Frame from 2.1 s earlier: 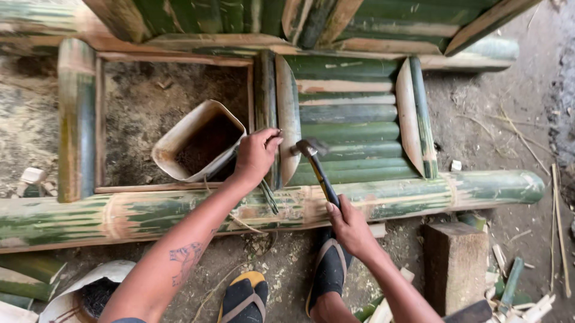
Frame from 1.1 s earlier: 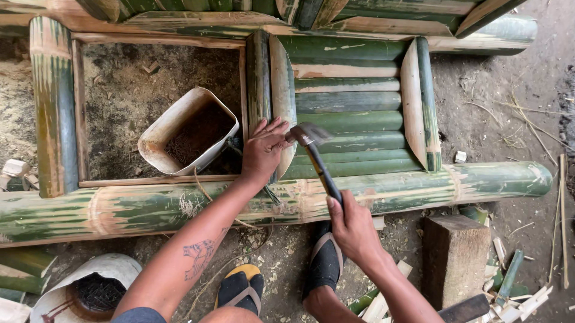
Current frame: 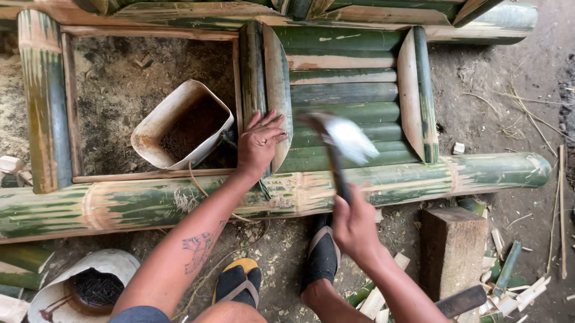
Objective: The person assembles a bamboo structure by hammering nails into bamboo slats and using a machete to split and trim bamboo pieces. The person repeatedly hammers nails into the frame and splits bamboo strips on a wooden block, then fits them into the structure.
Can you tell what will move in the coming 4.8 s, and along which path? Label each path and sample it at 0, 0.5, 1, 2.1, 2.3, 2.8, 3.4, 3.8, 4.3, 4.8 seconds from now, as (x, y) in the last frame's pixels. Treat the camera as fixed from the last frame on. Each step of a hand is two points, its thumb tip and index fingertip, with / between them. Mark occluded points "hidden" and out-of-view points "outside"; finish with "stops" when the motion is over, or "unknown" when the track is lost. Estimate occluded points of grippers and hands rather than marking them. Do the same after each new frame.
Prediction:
claw hammer with yellow and black handle: (337, 161) (325, 167) (327, 152) (342, 148) (306, 160) (336, 155) (240, 179) (88, 285) (98, 281) (170, 222)
left hand: (282, 135)/(283, 134) (290, 165)/(278, 109) (290, 161)/(279, 106) (288, 160)/(280, 107) (288, 160)/(279, 107) (289, 163)/(278, 106) (172, 192)/(163, 180) (71, 300)/(76, 296) (112, 285)/(105, 284) (130, 237)/(119, 234)
right hand: (337, 195)/(339, 199) (335, 196)/(335, 195) (332, 193)/(332, 197) (332, 192)/(331, 192) (319, 196)/(326, 196) (332, 192)/(334, 192) (266, 208)/(282, 219) (121, 297)/(153, 290) (133, 301)/(161, 292) (204, 244)/(231, 244)

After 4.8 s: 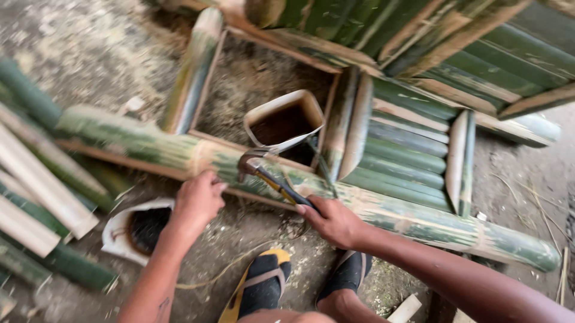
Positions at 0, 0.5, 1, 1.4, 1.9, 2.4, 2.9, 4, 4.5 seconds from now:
claw hammer with yellow and black handle: (274, 182) (393, 108) (394, 116) (401, 115) (406, 109) (407, 107) (423, 114) (436, 117) (398, 102)
small nail: hidden hidden (369, 81) (367, 91) (367, 93) (367, 92) (365, 96) (365, 96) hidden
left hand: (226, 187)/(217, 183) (357, 86)/(351, 93) (366, 84)/(369, 79) (366, 95)/(367, 90) (366, 94)/(366, 95) (366, 92)/(367, 93) (368, 110)/(370, 80) (367, 113)/(373, 73) (368, 111)/(373, 72)
right hand: (299, 206)/(311, 217) (396, 129)/(398, 140) (393, 136)/(395, 149) (400, 137)/(391, 150) (403, 132)/(395, 144) (403, 135)/(397, 148) (415, 141)/(406, 151) (415, 134)/(405, 141) (398, 126)/(393, 135)

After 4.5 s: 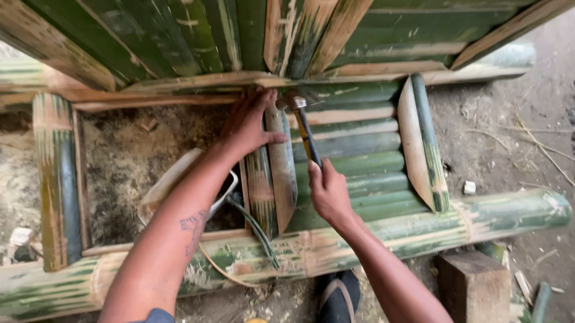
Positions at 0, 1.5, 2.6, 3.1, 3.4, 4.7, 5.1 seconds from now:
claw hammer with yellow and black handle: (305, 133) (311, 135) (308, 145) (296, 144) (328, 158) outside hidden
left hand: (286, 141)/(274, 91) (286, 145)/(270, 88) (286, 147)/(259, 89) (286, 146)/(251, 87) (283, 143)/(272, 114) outside outside
right hand: (314, 166)/(316, 175) (319, 166)/(325, 168) (317, 173)/(327, 180) (311, 170)/(321, 175) (333, 191)/(344, 188) outside outside

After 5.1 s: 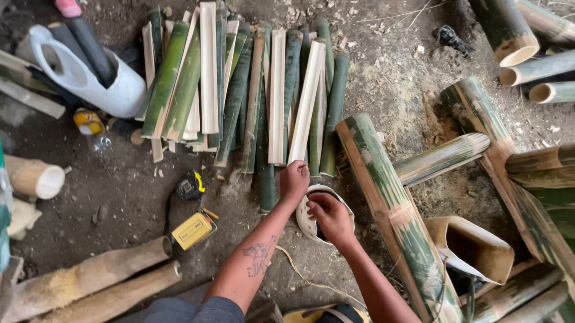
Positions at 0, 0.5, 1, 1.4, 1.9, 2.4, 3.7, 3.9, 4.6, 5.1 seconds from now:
bright green bamboo slat: (165, 81) (165, 81) (165, 81) (165, 81) (165, 81) (179, 68) (189, 79) (188, 81) (194, 105) (233, 79)
green bamboo slat with pale edge: (183, 85) (183, 85) (183, 85) (183, 85) (183, 85) (183, 85) (277, 68) (262, 89) (277, 72) (277, 72)
grey-green bamboo slat with pale inside: hidden hidden hidden hidden hidden hidden (280, 98) (314, 101) (296, 81) (262, 88)
dark green bamboo slat with pale inside: (208, 67) (208, 67) (208, 67) (208, 65) (227, 57) (227, 57) (227, 57) (227, 57) (227, 57) hidden
left hand: (305, 166)/(305, 165) (257, 198)/(258, 195) (221, 170)/(218, 167) (207, 132)/(198, 147) (266, 149)/(258, 137) (200, 106)/(155, 95) (245, 134)/(222, 110) (253, 132)/(234, 122) (211, 124)/(206, 121) (253, 141)/(238, 120)
right hand: (311, 203)/(309, 198) (266, 195)/(264, 188) (232, 181)/(231, 178) (243, 169)/(241, 168) (280, 148)/(281, 142) (229, 133)/(233, 123) (263, 126)/(250, 138) (261, 129)/(259, 140) (282, 120)/(295, 104) (239, 124)/(251, 123)

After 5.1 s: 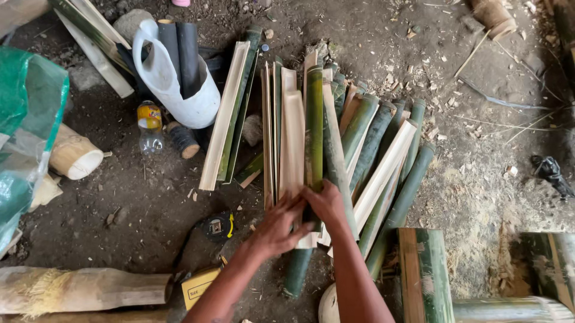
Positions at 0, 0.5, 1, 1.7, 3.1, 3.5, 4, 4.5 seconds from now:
long pale bamboo slat: (267, 135) (262, 131) (266, 136) (289, 251) outside outside outside outside
bright green bamboo slat: (314, 139) (312, 141) (303, 154) hidden hidden hidden hidden hidden
left hand: (310, 219)/(303, 189) (270, 182)/(255, 174) (277, 200)/(272, 190) (270, 213)/(309, 227) outside outside outside outside
right hand: (300, 188)/(312, 189) (305, 198)/(322, 180) (307, 200)/(313, 186) (319, 263)/(331, 237) outside outside outside outside

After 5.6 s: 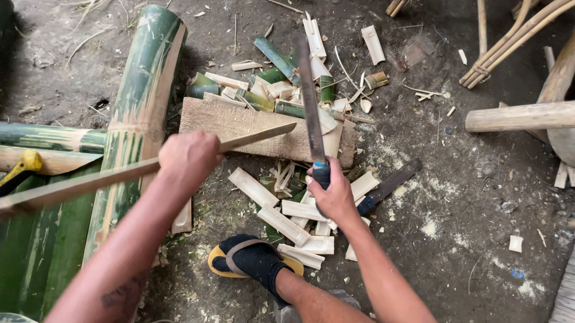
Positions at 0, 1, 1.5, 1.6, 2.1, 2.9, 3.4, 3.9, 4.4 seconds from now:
machete with black and blue grip: (311, 112) (253, 106) (248, 104) (253, 88) (259, 86) (247, 110) (245, 108) (249, 103) (252, 94)
long pale bamboo slat: (144, 168) (115, 87) (114, 93) (120, 90) (128, 90) (120, 93) (114, 95) (111, 101) (109, 107)
left hand: (217, 160)/(203, 160) (206, 121)/(202, 117) (201, 121)/(196, 117) (201, 123)/(196, 119) (201, 117)/(191, 115) (197, 112)/(187, 114) (197, 115)/(186, 116) (194, 127)/(187, 122) (193, 135)/(184, 125)
right hand: (309, 179)/(318, 168) (288, 165)/(296, 155) (289, 167)/(297, 159) (290, 168)/(298, 159) (288, 168)/(297, 160) stops

